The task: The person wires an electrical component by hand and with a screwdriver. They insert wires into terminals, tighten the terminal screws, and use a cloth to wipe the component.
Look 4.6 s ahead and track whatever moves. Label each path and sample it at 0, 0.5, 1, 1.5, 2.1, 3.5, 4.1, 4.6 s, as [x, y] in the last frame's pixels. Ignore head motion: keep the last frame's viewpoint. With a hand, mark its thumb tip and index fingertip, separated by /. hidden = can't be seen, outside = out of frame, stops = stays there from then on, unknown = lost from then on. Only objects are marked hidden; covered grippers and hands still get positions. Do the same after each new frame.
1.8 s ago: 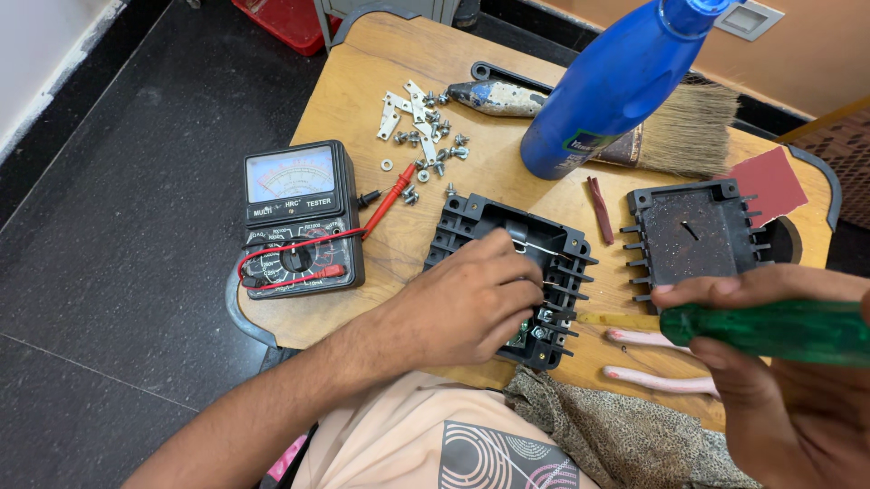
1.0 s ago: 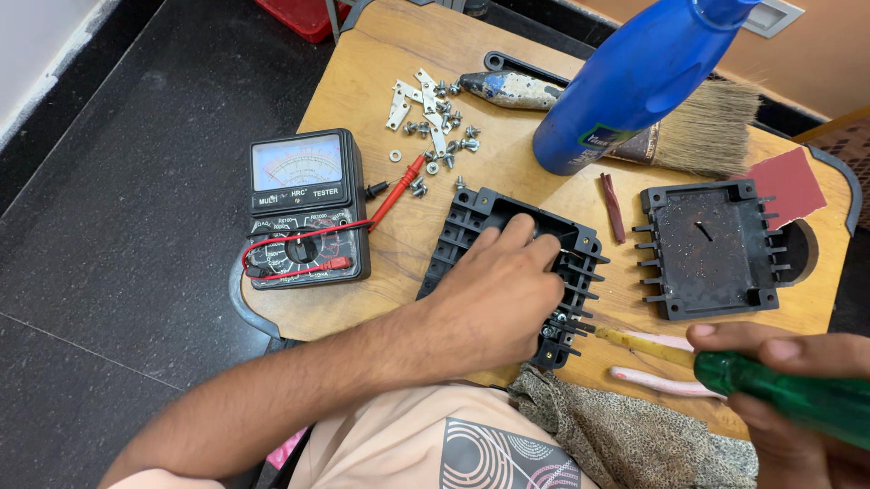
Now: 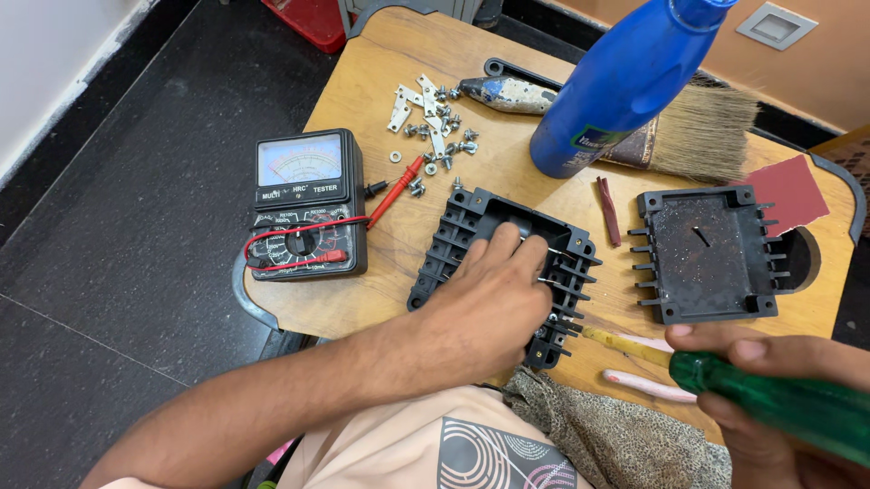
green-handled screwdriver: [707, 375] [704, 374] [699, 370] [700, 368] [682, 332] [697, 344] [695, 330] [686, 320]
left hand: [502, 337]/[516, 312] [509, 319]/[513, 308] [544, 294]/[549, 276] [519, 304]/[529, 278] [516, 302]/[527, 271] [519, 301]/[529, 272] [517, 306]/[529, 273] [513, 307]/[527, 277]
right hand: [726, 363]/[754, 342] [723, 365]/[747, 345] [705, 358]/[745, 340] [753, 355]/[734, 327] [701, 351]/[799, 311] [712, 348]/[727, 297] [694, 333]/[735, 328] [696, 326]/[736, 286]

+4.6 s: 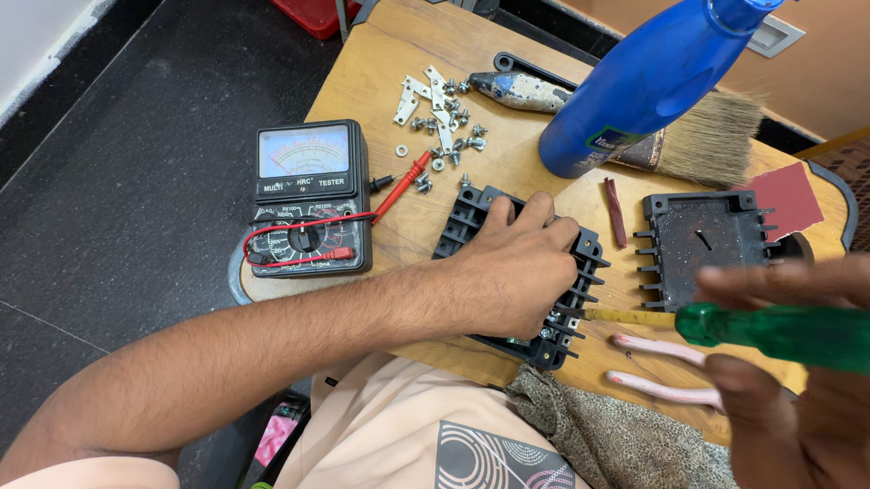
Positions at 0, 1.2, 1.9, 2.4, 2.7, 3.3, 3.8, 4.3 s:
green-handled screwdriver: [707, 326] [716, 334] [727, 336] [731, 329] [721, 332] [724, 313] [752, 305] [741, 348]
left hand: [524, 308]/[537, 279] [545, 307]/[542, 294] [547, 305]/[546, 293] [546, 307]/[546, 296] stops
right hand: [718, 332]/[758, 293] [760, 343]/[817, 296] [775, 337]/[796, 325] [767, 331]/[796, 305] [729, 342]/[847, 276] [742, 323]/[848, 234] [724, 293]/outside [732, 349]/[841, 286]

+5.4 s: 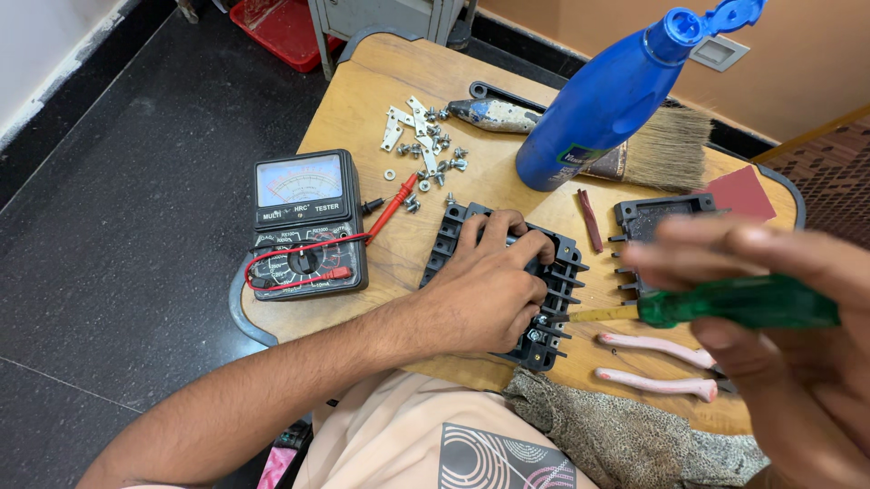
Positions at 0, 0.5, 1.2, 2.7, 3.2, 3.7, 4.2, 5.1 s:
green-handled screwdriver: [677, 307] [674, 322] [665, 311] [670, 303] [663, 313] [658, 323] [673, 312] [674, 315]
left hand: [528, 320]/[530, 309] [529, 317]/[528, 305] [530, 315]/[529, 302] [517, 322]/[520, 308] [522, 325]/[525, 319] [513, 348]/[526, 321] [506, 362]/[531, 322] [508, 362]/[531, 326]
right hand: [701, 318]/[751, 240] [667, 333]/[733, 245] [680, 307]/[748, 233] [683, 316]/[733, 231] [685, 322]/[728, 238] [671, 329]/[727, 266] [677, 331]/[777, 253] [727, 314]/[774, 243]

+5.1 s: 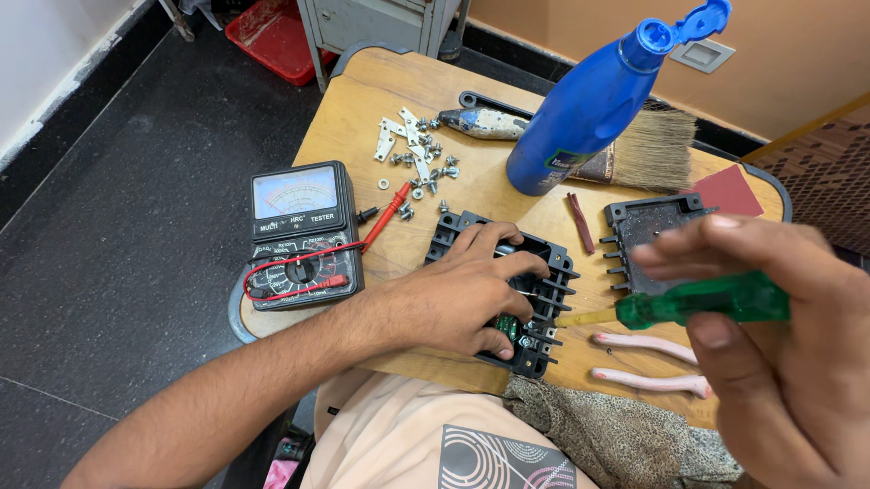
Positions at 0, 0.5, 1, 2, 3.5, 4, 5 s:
green-handled screwdriver: [652, 310] [645, 315] [645, 306] [642, 331] [636, 309] [643, 303] [632, 320]
left hand: [501, 363]/[522, 328] [502, 363]/[522, 327] [502, 364]/[522, 329] [500, 362]/[520, 326] [505, 366]/[511, 319] stops
right hand: [701, 307]/[740, 239] [668, 329]/[693, 258] [657, 295]/[706, 228] [641, 316]/[674, 276] [659, 309]/[701, 226] [616, 303]/[726, 231] [625, 335]/[662, 283]

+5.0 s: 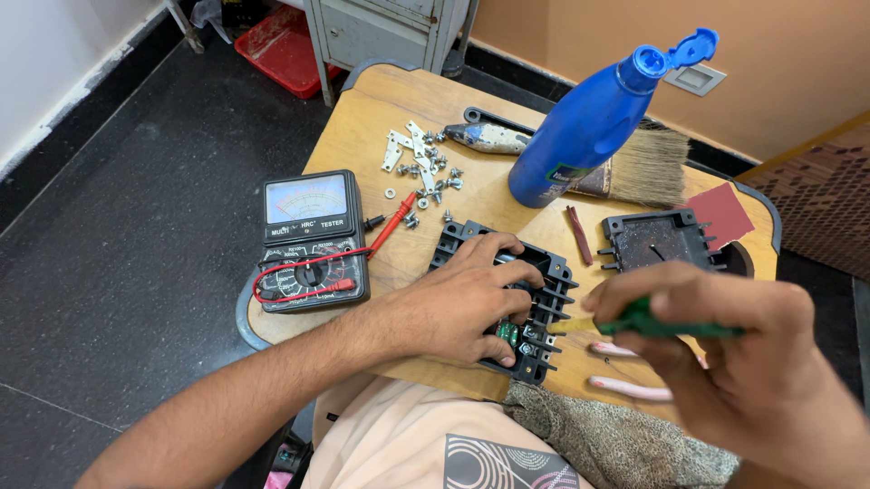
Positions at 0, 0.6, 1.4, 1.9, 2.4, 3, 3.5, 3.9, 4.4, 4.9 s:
green-handled screwdriver: [632, 322] [641, 306] [656, 308] [647, 316] [706, 323] [624, 319] [608, 319] [617, 327] [614, 322] [627, 329]
small flat metal terminal plate: [415, 134] [415, 134] [415, 134] [415, 134] [415, 134] [415, 134] [415, 134] [417, 144] [429, 153] [467, 196]
left hand: [505, 368]/[508, 325] [506, 367]/[510, 321] [506, 369]/[511, 323] [504, 369]/[511, 323] [509, 370]/[516, 324] [519, 320]/[522, 298] [477, 246]/[477, 233] [403, 146]/[414, 132] [419, 153]/[419, 143] [472, 214]/[469, 207]
right hand: [625, 337]/[661, 286] [626, 289]/[708, 256] [653, 360]/[697, 292] [621, 296]/[702, 258] [683, 308]/[795, 252] [604, 333]/[604, 287] [592, 329]/[599, 292] [601, 331]/[610, 302] [609, 330]/[620, 308] [617, 339]/[621, 319]

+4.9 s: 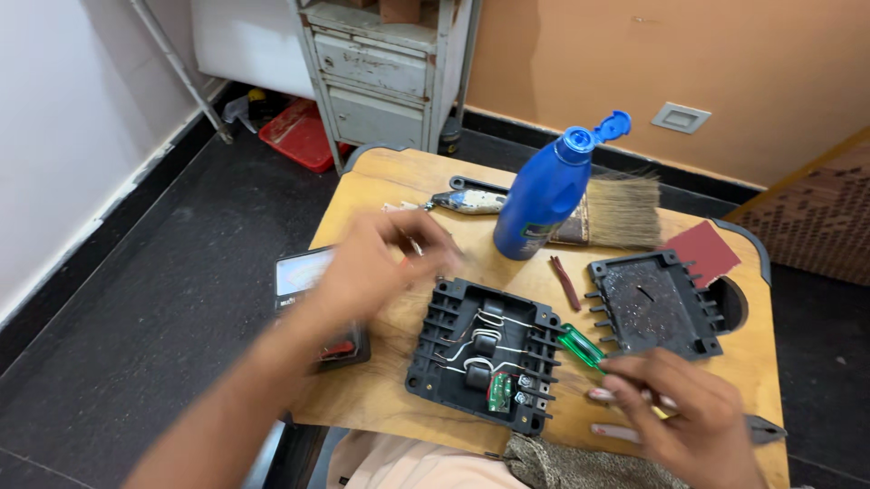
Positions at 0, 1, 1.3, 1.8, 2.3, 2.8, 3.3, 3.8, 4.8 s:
green-handled screwdriver: [609, 369] [666, 420] stops
rolled strip of dark red sandpaper: [565, 284] [564, 273] [585, 277] [561, 335] [569, 328] [576, 328] [576, 344] [579, 342] [593, 317]
small flat metal terminal plate: [442, 254] [545, 337] [542, 327] [553, 326] [564, 322] [573, 325] [585, 329] [585, 323] [581, 332]
left hand: [450, 268]/[448, 262] [528, 335]/[531, 346] [523, 328]/[529, 336] [542, 334]/[551, 341] [550, 337]/[563, 342] [556, 336]/[569, 337] [561, 337]/[577, 335] [560, 330]/[577, 324] [563, 335]/[578, 331]
right hand: [609, 380]/[611, 359] [564, 287]/[580, 278] [583, 302]/[590, 296] [559, 354]/[567, 333] [566, 344]/[570, 334] [575, 346]/[578, 336] [581, 345]/[583, 336] [584, 343]/[587, 329] [591, 341]/[594, 327]

